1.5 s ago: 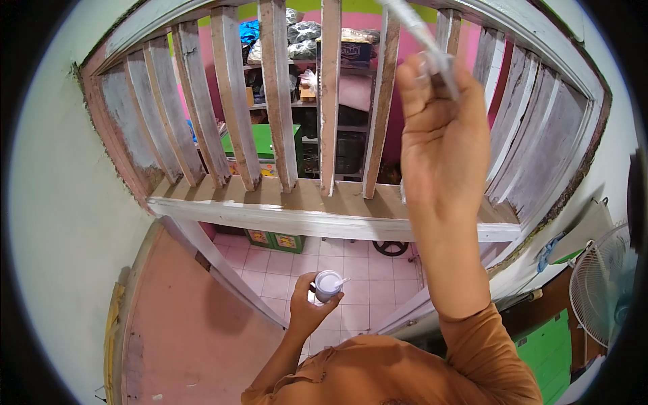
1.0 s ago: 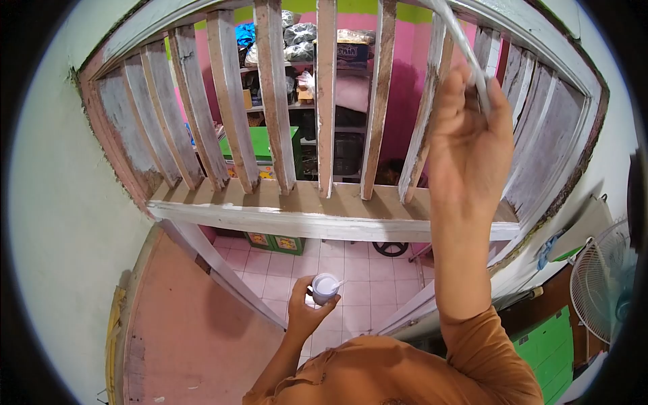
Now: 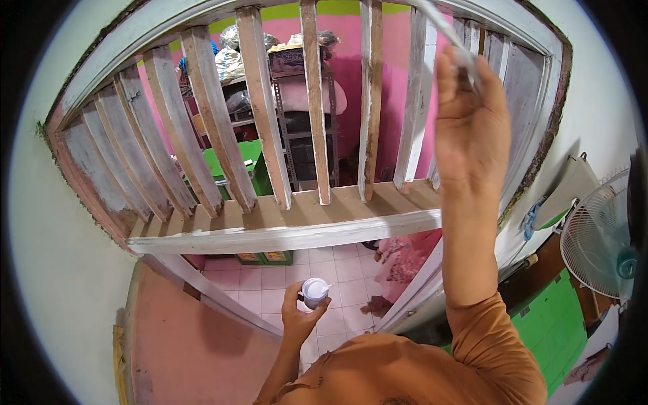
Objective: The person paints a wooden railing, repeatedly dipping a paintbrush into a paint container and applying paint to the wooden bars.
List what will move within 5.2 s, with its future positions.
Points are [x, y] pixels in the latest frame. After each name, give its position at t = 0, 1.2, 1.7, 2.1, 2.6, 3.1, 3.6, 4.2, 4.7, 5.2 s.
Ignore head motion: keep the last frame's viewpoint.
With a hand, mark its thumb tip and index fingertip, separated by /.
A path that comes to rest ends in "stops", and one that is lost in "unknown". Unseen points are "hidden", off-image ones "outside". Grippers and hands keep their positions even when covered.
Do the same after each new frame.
paintbrush with white paint: [450, 33] [526, 70] [369, 44] [313, 196] [267, 304] [250, 299] [253, 309] [249, 313] [255, 295] [255, 294]
small paint cup with stirrer: [315, 293] [326, 286] [317, 297] [293, 308] [263, 320] [245, 317] [249, 320] [244, 322] [247, 318] [238, 325]
left hand: [325, 299]/[310, 287] [338, 295]/[325, 279] [332, 303]/[310, 289] unknown
right hand: [479, 61]/[458, 56] [542, 95]/[532, 89] [408, 64]/[391, 62] [364, 204]/[350, 193] [285, 305]/[279, 284] [264, 304]/[255, 294] [264, 313]/[253, 305] [259, 316]/[248, 307] [265, 286]/[262, 284] [265, 277]/[269, 286]

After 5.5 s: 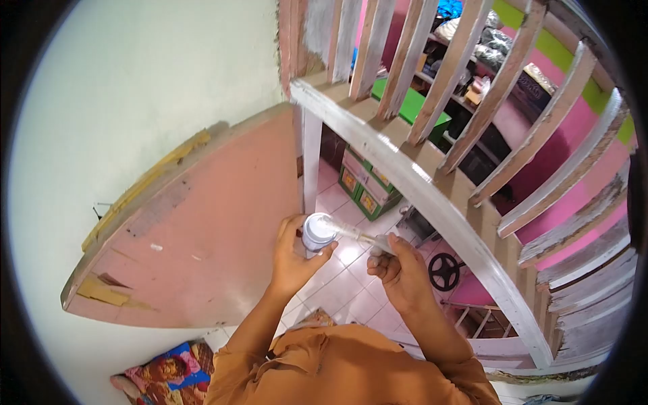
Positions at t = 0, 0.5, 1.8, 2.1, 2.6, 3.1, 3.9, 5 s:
paintbrush with white paint: [362, 238] [367, 212] [522, 3] [609, 109] outside [611, 110] hidden [617, 116]
small paint cup with stirrer: [318, 232] [313, 225] [300, 246] [302, 249] [290, 256] [293, 255] [297, 258] [302, 255]
left hand: [332, 245]/[314, 219] [325, 239]/[310, 216] [313, 260]/[297, 241] [314, 262]/[299, 243] [304, 270]/[289, 251] [305, 269]/[289, 249] [309, 270]/[295, 251] [313, 268]/[299, 249]
right hand: [396, 235]/[384, 242] [397, 226]/[382, 222] [546, 41]/[529, 26] [605, 159]/[596, 130] [518, 13]/[505, 12] [605, 152]/[598, 117] [622, 181]/[619, 146] [613, 153]/[610, 135]

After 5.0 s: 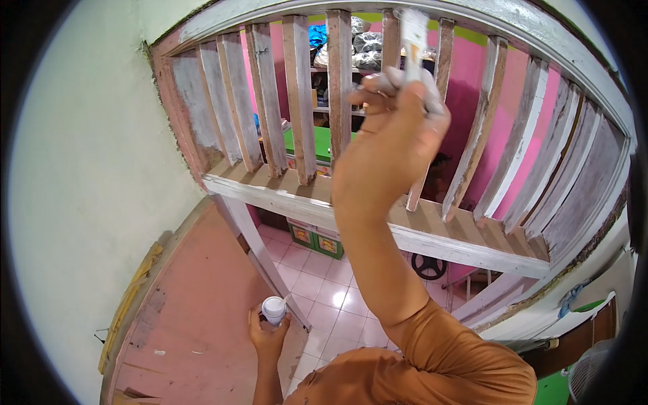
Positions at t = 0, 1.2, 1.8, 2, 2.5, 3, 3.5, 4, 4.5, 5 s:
paintbrush with white paint: [413, 57] [273, 229] [269, 285] [266, 284] [268, 288] [271, 284] [280, 268] [283, 267] [272, 268] [248, 217]
small paint cup with stirrer: [273, 310] [262, 305] [262, 296] [263, 295] [264, 299] [263, 300] [257, 296] [251, 290] [246, 288] [244, 295]
left hand: [287, 316]/[269, 305] [276, 310]/[253, 300] [277, 301]/[252, 290] [279, 301]/[254, 290] [279, 303]/[252, 292] [279, 304]/[252, 293] [272, 301]/[246, 291] [267, 294]/[241, 283] [262, 292]/[236, 281] [258, 299]/[236, 291]
right hand: [421, 90]/[419, 77] [298, 241]/[292, 226] [274, 284]/[271, 278] [272, 283]/[269, 278] [271, 285]/[270, 280] [274, 281]/[276, 277] [294, 248]/[287, 255] [302, 254]/[297, 260] [290, 259]/[294, 263] [271, 218]/[272, 227]

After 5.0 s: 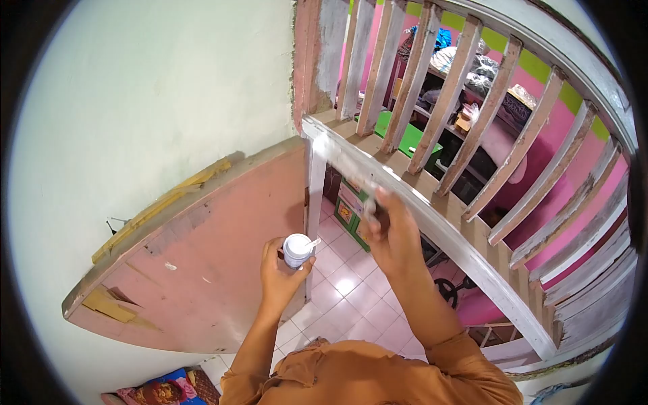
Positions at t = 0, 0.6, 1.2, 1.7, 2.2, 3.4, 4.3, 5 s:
paintbrush with white paint: [356, 178] [382, 19] [391, 16] [402, 17] [429, 26] [472, 63] [468, 53] [436, 36]
small paint cup with stirrer: [297, 250] [283, 263] [275, 271] [271, 273] [268, 276] [272, 277] [270, 282] [275, 282]
left hand: [309, 259]/[291, 242] [298, 273]/[277, 256] [289, 280]/[268, 262] unknown
right hand: [380, 191]/[376, 199] [396, 26]/[388, 32] [401, 20]/[392, 25] [411, 21]/[402, 26] [442, 34]/[430, 40] [487, 91]/[470, 97] [471, 65]/[456, 66] [453, 56]/[441, 64]

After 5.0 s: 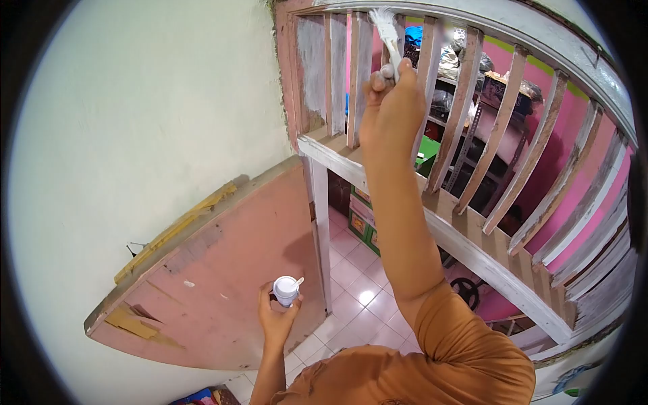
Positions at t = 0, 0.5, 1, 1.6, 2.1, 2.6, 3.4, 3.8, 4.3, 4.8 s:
paintbrush with white paint: [392, 46] [368, 49] [349, 80] [365, 225] [366, 259] [365, 257] [373, 251] [375, 241] [394, 195] [413, 97]
small paint cup with stirrer: [286, 291] [292, 290] [294, 290] [322, 273] [336, 267] [341, 267] [339, 259] [335, 251] [341, 213] [358, 153]
left hand: [300, 298]/[280, 285] [306, 298]/[286, 285] [307, 298]/[290, 284] [334, 283]/[316, 262] [348, 278]/[332, 255] [353, 278]/[338, 255] [350, 272]/[334, 247] [346, 265]/[329, 237] [355, 231]/[336, 200] [376, 163]/[360, 141]
right hand: [411, 60]/[401, 71] [383, 53]/[372, 59] [358, 88]/[355, 95] [384, 240]/[384, 225] [380, 264]/[380, 252] [374, 258]/[374, 251] [385, 252]/[388, 249] [392, 238]/[392, 241] [421, 184]/[416, 202] [437, 88]/[437, 106]

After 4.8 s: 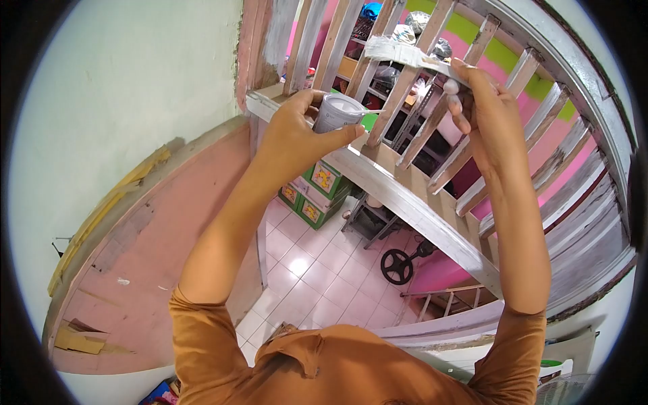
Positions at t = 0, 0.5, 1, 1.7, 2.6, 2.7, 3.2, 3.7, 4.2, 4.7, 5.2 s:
paintbrush with white paint: [425, 63] [404, 63] [393, 63] [417, 14] outside outside outside [380, 73] [367, 83] [361, 119] [376, 88]
small paint cup with stirrer: [337, 114] [312, 131] [297, 198] [288, 233] [285, 240] [284, 240] [281, 239] [283, 240] [282, 244] stops
left hand: [363, 129]/[336, 101] [333, 145]/[313, 119] [315, 216]/[294, 183] [305, 249]/[284, 221] [302, 255]/[280, 230] [302, 255]/[280, 230] [297, 254]/[277, 228] [296, 257]/[277, 228] stops
right hand: [458, 62]/[450, 79] [406, 82]/[411, 62] [404, 92]/[401, 71] [424, 44]/[416, 16] [417, 14]/outside outside [420, 6]/outside [389, 109]/[380, 81] [373, 125]/[364, 99] [370, 142]/[360, 119] [380, 92]/[384, 87]

